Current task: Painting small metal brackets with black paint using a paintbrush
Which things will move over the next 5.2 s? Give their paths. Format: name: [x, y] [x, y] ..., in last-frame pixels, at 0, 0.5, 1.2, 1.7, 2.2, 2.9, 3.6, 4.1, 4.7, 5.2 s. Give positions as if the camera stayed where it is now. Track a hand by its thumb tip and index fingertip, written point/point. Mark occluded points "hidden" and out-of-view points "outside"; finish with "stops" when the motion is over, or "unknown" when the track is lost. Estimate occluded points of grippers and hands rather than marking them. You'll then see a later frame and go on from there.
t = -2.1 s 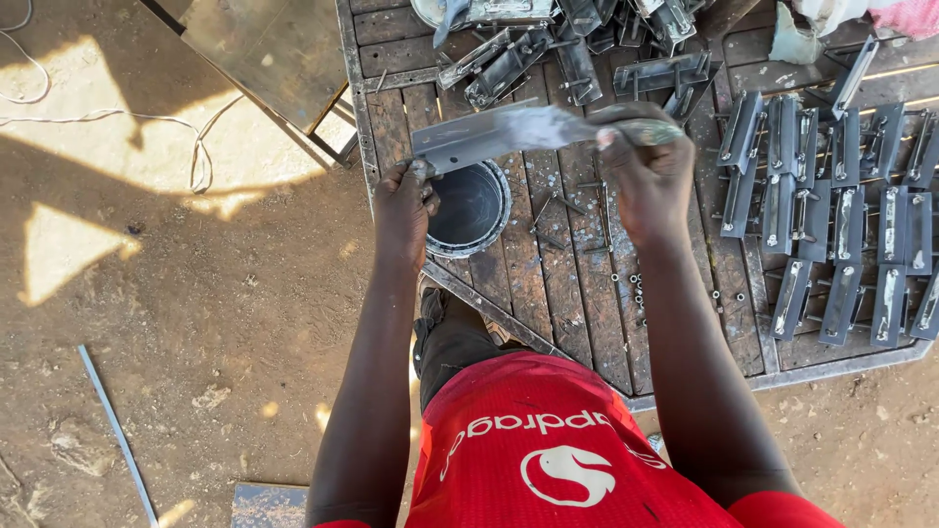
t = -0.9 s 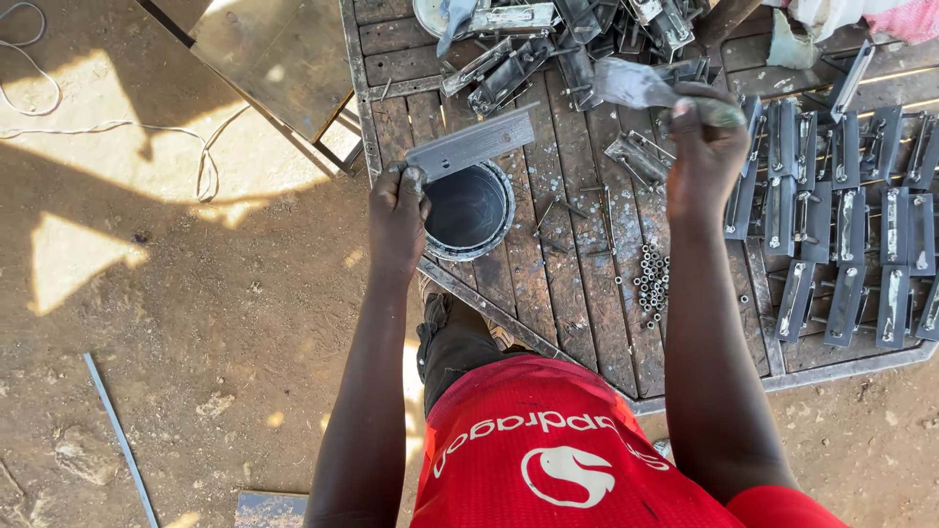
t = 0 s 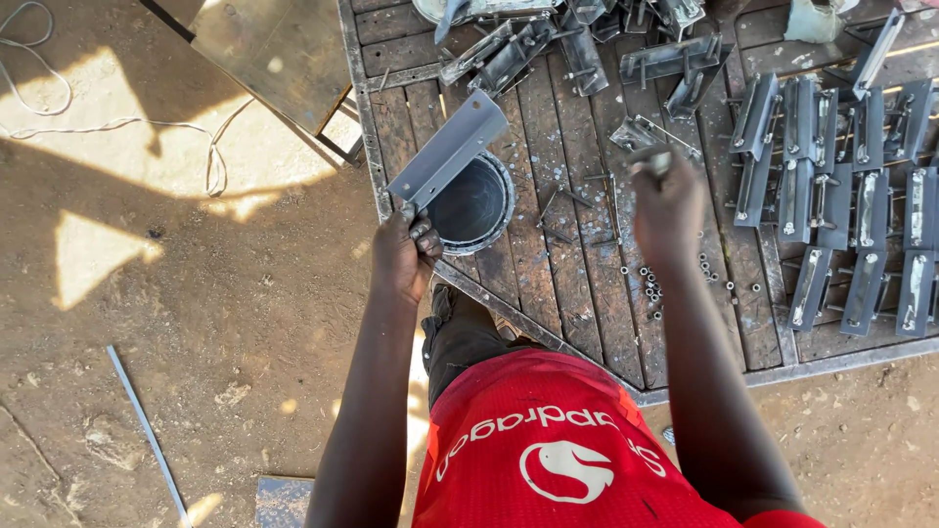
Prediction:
paintbrush: [654, 161] [551, 197] [582, 166] [612, 136] [591, 157] [586, 151] [579, 160] [637, 123] [678, 139] [556, 209]
metal angle bracket with holes: [448, 150] [507, 164] [517, 161] [512, 189] [504, 182] [516, 152] [534, 141] [532, 144] [504, 161] [483, 160]
thin metal U-bolt: [559, 204] [559, 204] [559, 204] [559, 204] [559, 204] [559, 204] [559, 204] [559, 204] [559, 204] [545, 222]
left hand: [414, 201]/[421, 214] [474, 197]/[486, 206] [516, 156]/[504, 152] [488, 163]/[479, 169] [460, 162]/[464, 172] [468, 160]/[470, 167] [481, 153]/[482, 154] [470, 152]/[475, 147] [453, 180]/[452, 182] [441, 206]/[438, 200]
right hand: [641, 169]/[631, 163] [499, 209]/[500, 202] [533, 178]/[532, 170] [601, 111]/[590, 117] [624, 120]/[605, 146] [615, 135]/[603, 138] [586, 152]/[585, 155] [661, 98]/[664, 113] [663, 134]/[658, 131] [543, 221]/[558, 223]

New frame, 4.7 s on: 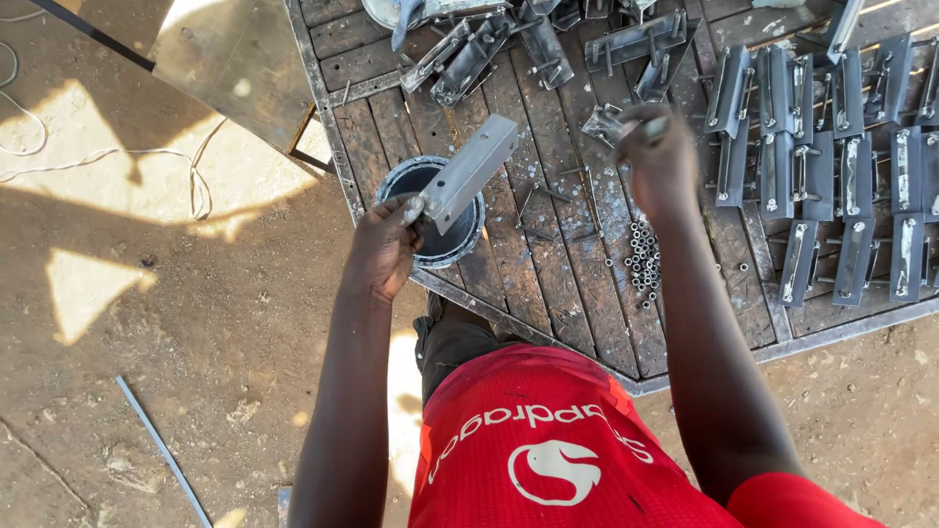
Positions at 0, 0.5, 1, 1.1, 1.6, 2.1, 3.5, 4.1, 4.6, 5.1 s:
paintbrush: [643, 135] [536, 207] [566, 191] [577, 180] [614, 179] [579, 185] [562, 182] [518, 228] [529, 190] [494, 210]
metal angle bracket with holes: [469, 173] [450, 173] [451, 173] [455, 183] [504, 209] [510, 200] [506, 217] [482, 288] [485, 197] [471, 189]
thin metal U-bolt: [537, 201] [521, 220] [535, 219] [539, 219] [577, 216] [530, 226] [486, 246] [480, 317] [467, 234] [439, 216]
left hand: [419, 199]/[419, 200] [411, 224]/[409, 218] [410, 213]/[410, 206] [408, 214]/[409, 206] [455, 202]/[460, 199] [453, 195]/[460, 193] [456, 208]/[465, 203] [475, 244]/[469, 249] [430, 159]/[433, 141] [477, 215]/[489, 237]
right hand: [627, 132]/[621, 128] [524, 221]/[540, 221] [555, 212]/[565, 202] [563, 202]/[569, 185] [605, 187]/[595, 173] [568, 193]/[561, 183] [541, 200]/[540, 173] [497, 249]/[486, 236] [513, 217]/[510, 216] [488, 216]/[480, 221]

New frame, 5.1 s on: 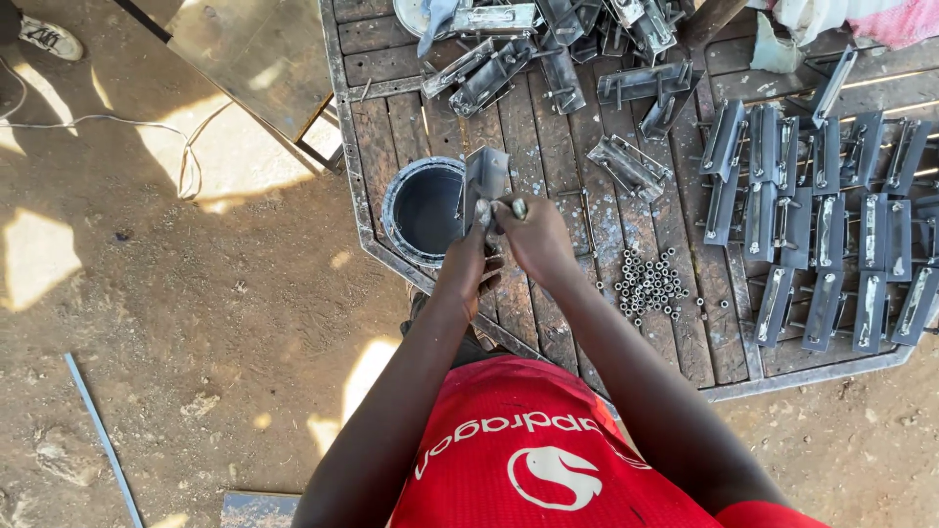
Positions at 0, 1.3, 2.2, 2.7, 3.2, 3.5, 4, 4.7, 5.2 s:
paintbrush: [506, 210] [463, 196] [435, 196] [489, 184] [494, 201] [485, 187] [500, 200] [500, 212] [493, 205]
metal angle bracket with holes: [486, 188] [344, 194] [313, 205] [340, 189] [370, 176] [369, 164] [374, 167] [376, 174] [370, 193]
thin metal U-bolt: [468, 197] [355, 195] [328, 205] [353, 192] [384, 182] [386, 171] [391, 174] [389, 180] [383, 200]
left hand: [488, 214]/[495, 238] [376, 222]/[305, 190] [351, 234]/[275, 200] [373, 223]/[297, 185] [407, 208]/[325, 167] [412, 205]/[333, 161] [419, 199]/[340, 157] [409, 213]/[331, 173] [412, 230]/[330, 186]
right hand: [500, 214]/[491, 219] [458, 205]/[461, 184] [429, 198]/[443, 199] [513, 171]/[516, 184] [521, 184]/[514, 195] [517, 175]/[505, 184] [526, 186]/[521, 198] [527, 195]/[524, 206] [524, 193]/[515, 204]

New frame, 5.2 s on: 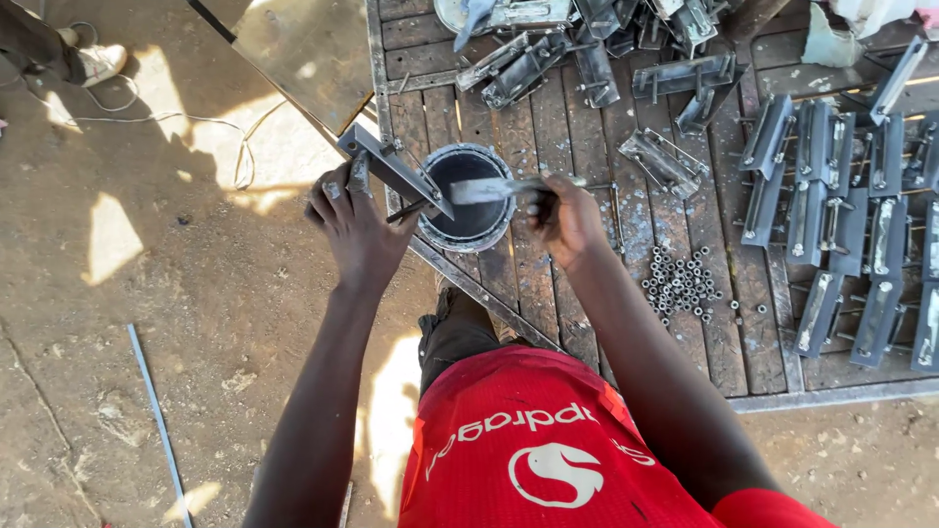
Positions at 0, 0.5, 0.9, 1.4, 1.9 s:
paintbrush: [514, 188] [542, 191] [520, 210] [520, 204] [518, 194]
metal angle bracket with holes: [395, 170] [406, 190] [429, 219] [453, 198] [461, 178]
thin metal U-bolt: [406, 177] [416, 174] [430, 190] [446, 207] [452, 201]
left hand: [433, 208]/[358, 162] [430, 219]/[370, 166] [429, 213]/[395, 203] [431, 175]/[410, 160] [407, 169]/[416, 176]
right hand: [545, 177]/[536, 188] [568, 185]/[563, 197] [532, 224]/[530, 214] [530, 210]/[529, 201] [526, 208]/[525, 200]

